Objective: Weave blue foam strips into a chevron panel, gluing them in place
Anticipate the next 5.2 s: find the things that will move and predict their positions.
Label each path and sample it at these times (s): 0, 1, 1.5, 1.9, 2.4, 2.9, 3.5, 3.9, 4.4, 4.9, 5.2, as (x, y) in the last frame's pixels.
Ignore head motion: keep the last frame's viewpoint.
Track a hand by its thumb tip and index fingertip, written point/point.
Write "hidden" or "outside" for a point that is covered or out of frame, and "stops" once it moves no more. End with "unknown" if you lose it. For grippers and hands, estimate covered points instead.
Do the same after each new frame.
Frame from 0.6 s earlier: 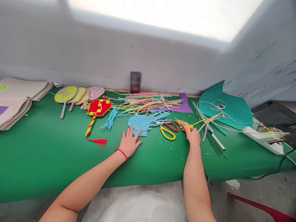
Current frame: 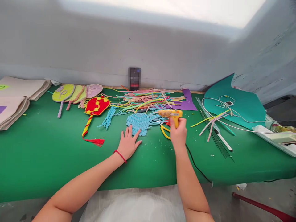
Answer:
yellow hot glue gun: (172, 115) (162, 121) (156, 125) (156, 125) (160, 124) (163, 124) (165, 123) (161, 120) (145, 123) stops
left hand: (141, 140)/(140, 130) (132, 126)/(132, 126) (132, 127)/(132, 128) (132, 127)/(132, 128) (132, 127)/(132, 128) (132, 127)/(132, 127) (130, 125)/(130, 125) (126, 121)/(126, 122) stops
right hand: (171, 119)/(176, 121) (160, 130)/(165, 124) (158, 133)/(161, 126) (159, 133)/(161, 127) (162, 133)/(164, 126) (165, 131)/(167, 126) (167, 132)/(169, 126) (160, 129)/(165, 124) (147, 131)/(149, 126) stops

